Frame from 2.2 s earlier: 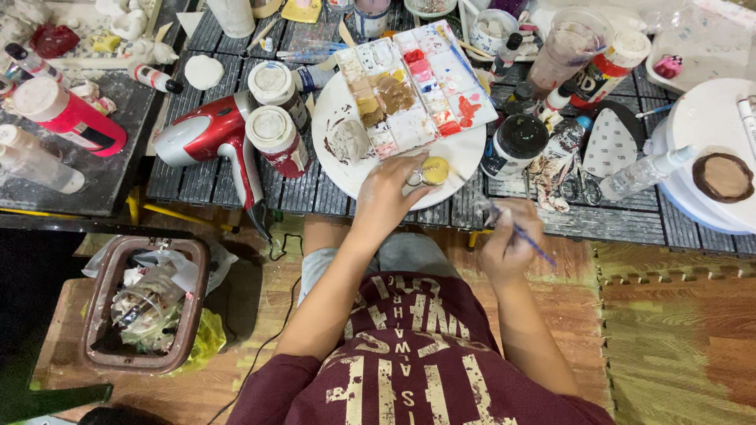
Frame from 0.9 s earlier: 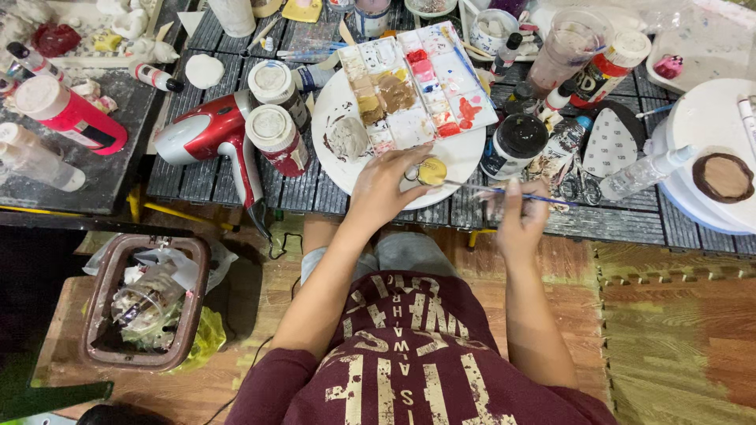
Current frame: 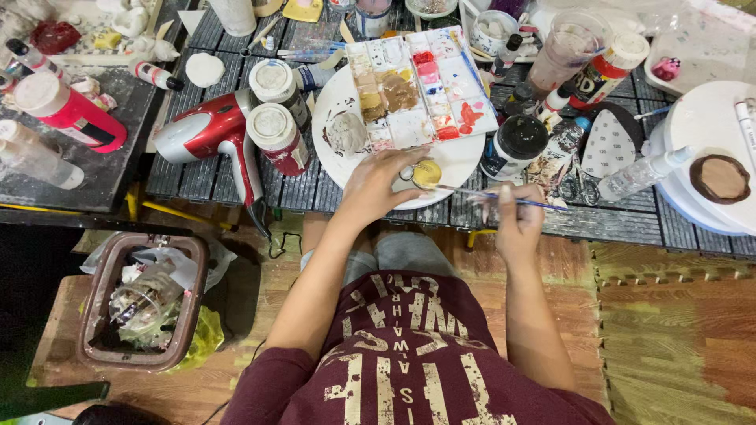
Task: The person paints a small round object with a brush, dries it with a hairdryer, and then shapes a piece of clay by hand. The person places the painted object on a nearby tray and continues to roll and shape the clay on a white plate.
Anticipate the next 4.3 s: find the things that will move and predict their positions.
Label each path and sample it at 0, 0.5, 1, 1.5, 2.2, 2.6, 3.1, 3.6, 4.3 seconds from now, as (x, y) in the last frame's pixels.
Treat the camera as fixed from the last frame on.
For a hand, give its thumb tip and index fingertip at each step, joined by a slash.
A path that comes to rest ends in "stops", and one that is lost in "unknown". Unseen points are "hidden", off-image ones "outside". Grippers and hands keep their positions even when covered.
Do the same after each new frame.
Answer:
blue-handled paintbrush: (502, 197) (505, 200) (494, 202) (517, 191) (499, 205) (501, 201) (499, 203) (502, 216) (498, 217)
right hand: (509, 187)/(509, 196) (500, 190)/(503, 198) (494, 191)/(497, 201) (517, 182)/(516, 191) (497, 198)/(496, 202) (503, 195)/(498, 200) (501, 198)/(496, 202) (509, 207)/(502, 211) (497, 208)/(490, 210)

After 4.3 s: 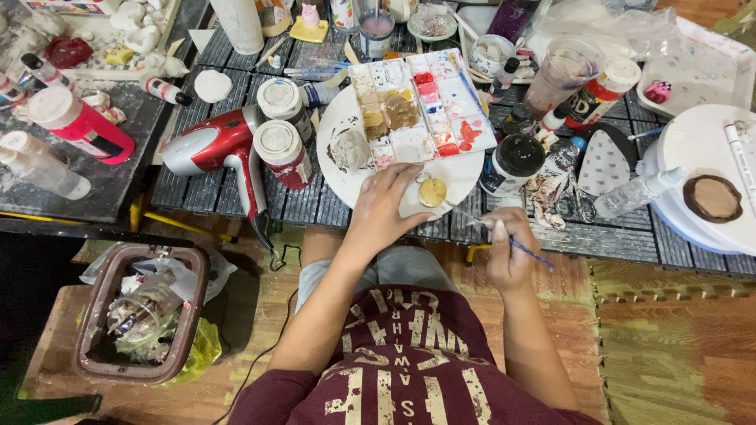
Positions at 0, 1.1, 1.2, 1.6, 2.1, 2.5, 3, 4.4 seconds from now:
blue-handled paintbrush: (499, 233) (499, 228) (502, 228) (505, 231) (504, 223) (513, 232) (520, 219) (481, 202)
left hand: (428, 218)/(418, 164) (426, 219)/(419, 166) (425, 219)/(419, 167) (429, 220)/(418, 165) (438, 217)/(418, 167) (443, 215)/(417, 171) (437, 208)/(420, 175) (421, 215)/(412, 169)
right hand: (498, 223)/(491, 225) (500, 218)/(493, 224) (506, 217)/(498, 223) (507, 220)/(499, 226) (508, 220)/(500, 223) (520, 223)/(510, 227) (530, 211)/(518, 214) (453, 196)/(463, 184)

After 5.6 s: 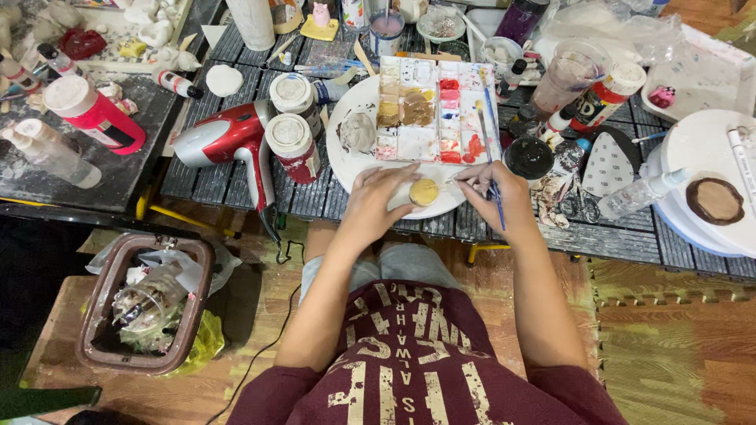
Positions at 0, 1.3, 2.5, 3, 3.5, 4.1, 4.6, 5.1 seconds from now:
blue-handled paintbrush: (493, 177) (499, 194) (474, 232) (469, 233) (472, 220) (477, 235) (482, 222) (494, 213)
left hand: (418, 211)/(418, 162) (399, 170)/(400, 164) (393, 171)/(394, 163) stops
right hand: (460, 183)/(486, 186) (515, 179)/(492, 193) (464, 224)/(458, 228) (458, 219)/(453, 224) (473, 212)/(464, 216) (477, 223)/(462, 231) (484, 211)/(467, 219) (502, 202)/(485, 206)

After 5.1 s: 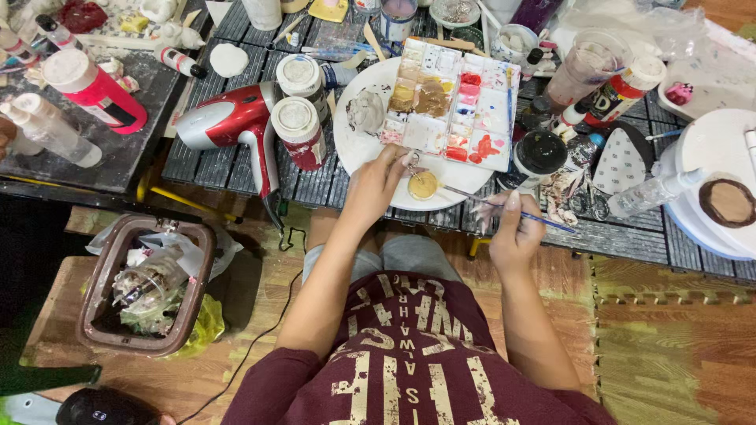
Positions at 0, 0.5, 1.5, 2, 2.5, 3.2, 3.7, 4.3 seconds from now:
blue-handled paintbrush: (506, 208) (503, 215) (497, 219) (498, 211) (503, 202) (517, 207) (572, 205) (526, 190)
round yellow keychain: (423, 184) (421, 183) (426, 178) (428, 169) (429, 170) (430, 175) stops
left hand: (404, 160)/(403, 155) (404, 160)/(403, 154) (407, 160)/(407, 155) (405, 160)/(399, 159) (404, 163)/(403, 158) (404, 161)/(405, 155) (401, 160)/(400, 154) (421, 164)/(420, 156)
right hand: (514, 196)/(496, 200) (516, 209)/(496, 213) (505, 211)/(488, 217) (505, 204)/(494, 207) (512, 195)/(498, 201) (526, 199)/(522, 204) (578, 193)/(566, 195) (541, 207)/(523, 193)

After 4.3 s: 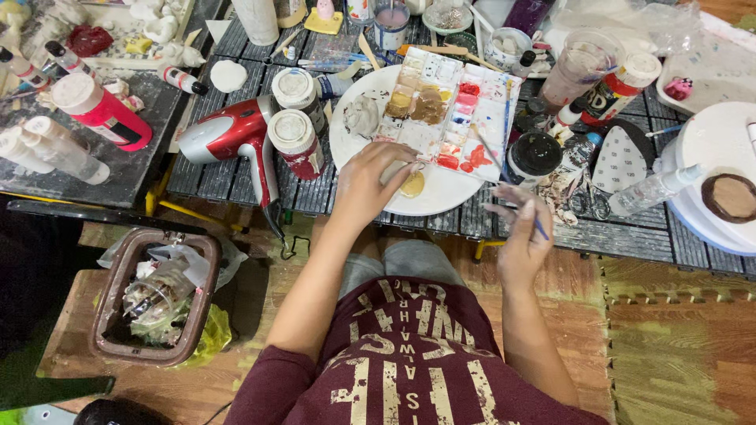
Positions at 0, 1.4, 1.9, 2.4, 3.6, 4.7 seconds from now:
blue-handled paintbrush: (515, 189) (639, 52) (579, 54) stops
round yellow keychain: (412, 184) (410, 180) (395, 180) (395, 180) (416, 184) (414, 189)
red and silver hairdryer: (234, 131) (234, 131) (234, 131) (234, 131) (624, 96) (484, 121)
left hand: (411, 168)/(409, 161) (390, 164)/(387, 156) (385, 167)/(376, 148) (280, 190)/(239, 176) (396, 202)/(388, 185) (396, 188)/(394, 179)
right hand: (531, 206)/(513, 192) (662, 66)/(664, 70) (307, 184)/(305, 177) (284, 192)/(275, 182) (552, 182)/(546, 151) (507, 176)/(534, 148)

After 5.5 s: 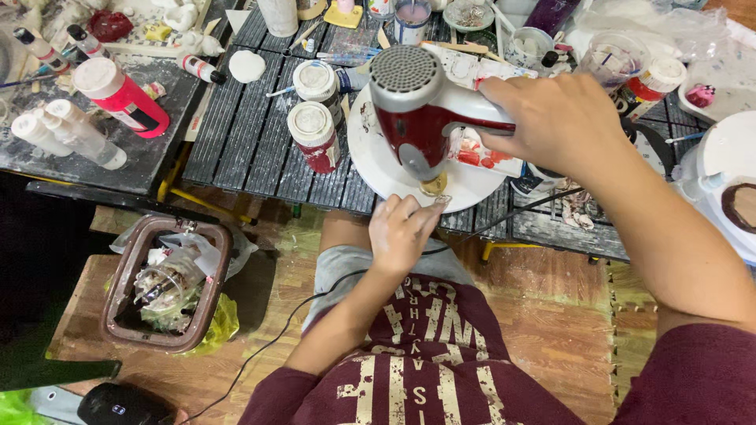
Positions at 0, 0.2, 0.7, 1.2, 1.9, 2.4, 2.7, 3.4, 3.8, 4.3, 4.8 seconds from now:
round yellow keychain: (435, 184) (438, 185) (453, 185) (454, 183) (455, 183) (455, 184) stops
red and silver hairdryer: (413, 112) (406, 125) (450, 109) (529, 139) (501, 195) (501, 199) (555, 177) (461, 102) (335, 107) (220, 86) (254, 103)
left hand: (438, 215)/(441, 206) (443, 215)/(444, 209) (445, 212)/(446, 205) (443, 158)/(441, 152) (460, 154)/(463, 145) (458, 155)/(462, 147) (453, 155)/(457, 146) (450, 203)/(439, 150) (364, 167)/(345, 135) (262, 114)/(259, 129) (280, 128)/(263, 128)
right hand: (478, 140)/(494, 93) (474, 153)/(491, 104) (518, 141)/(538, 108) (565, 186)/(591, 159) (550, 218)/(569, 180) (551, 215)/(568, 183) (585, 215)/(617, 188) (446, 186)/(493, 158) (401, 217)/(411, 180) (496, 188)/(517, 164) (466, 210)/(505, 175)

